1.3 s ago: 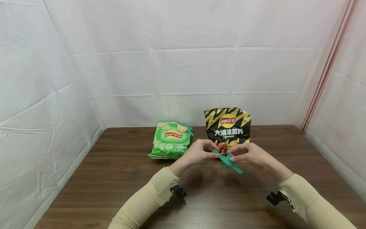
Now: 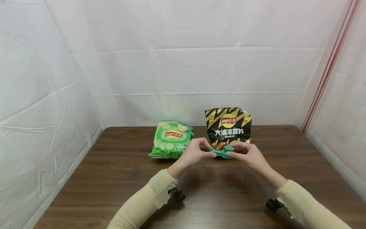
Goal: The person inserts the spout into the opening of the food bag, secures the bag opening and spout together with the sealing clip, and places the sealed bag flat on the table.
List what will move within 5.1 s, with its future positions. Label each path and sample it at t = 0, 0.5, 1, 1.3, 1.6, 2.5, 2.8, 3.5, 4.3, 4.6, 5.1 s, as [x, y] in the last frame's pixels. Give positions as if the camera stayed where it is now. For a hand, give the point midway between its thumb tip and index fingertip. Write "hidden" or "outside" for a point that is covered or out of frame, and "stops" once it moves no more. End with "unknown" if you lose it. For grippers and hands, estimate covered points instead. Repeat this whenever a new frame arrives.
teal sealing clip: [225, 155] [225, 156] [227, 158] [227, 158] [228, 159] [226, 164] [228, 168] [229, 175] [229, 173] stops
teal capped spout: [229, 151] [229, 151] [230, 152] [230, 153] [230, 153] [228, 157] [226, 160] [231, 157] [235, 157] stops
left hand: [210, 151] [210, 150] [209, 150] [208, 150] [208, 152] [207, 157] [207, 161] [208, 168] [211, 168] [211, 168] [212, 171]
right hand: [222, 148] [222, 148] [222, 149] [222, 150] [222, 150] [220, 154] [219, 153] [226, 150] [231, 149] stops

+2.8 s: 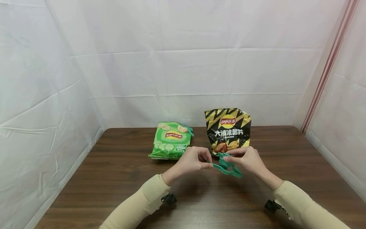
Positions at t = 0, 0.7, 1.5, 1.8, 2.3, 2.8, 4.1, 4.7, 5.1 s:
teal capped spout: [226, 160] [231, 158] [234, 157] [234, 157] [234, 157] [234, 157] [238, 154] stops
left hand: [207, 162] [207, 169] [211, 169] [211, 169] [212, 172] [211, 173] [206, 138] [200, 116] [204, 113]
right hand: [219, 154] [226, 151] [230, 150] [230, 150] [230, 150] [230, 150] [236, 147] stops

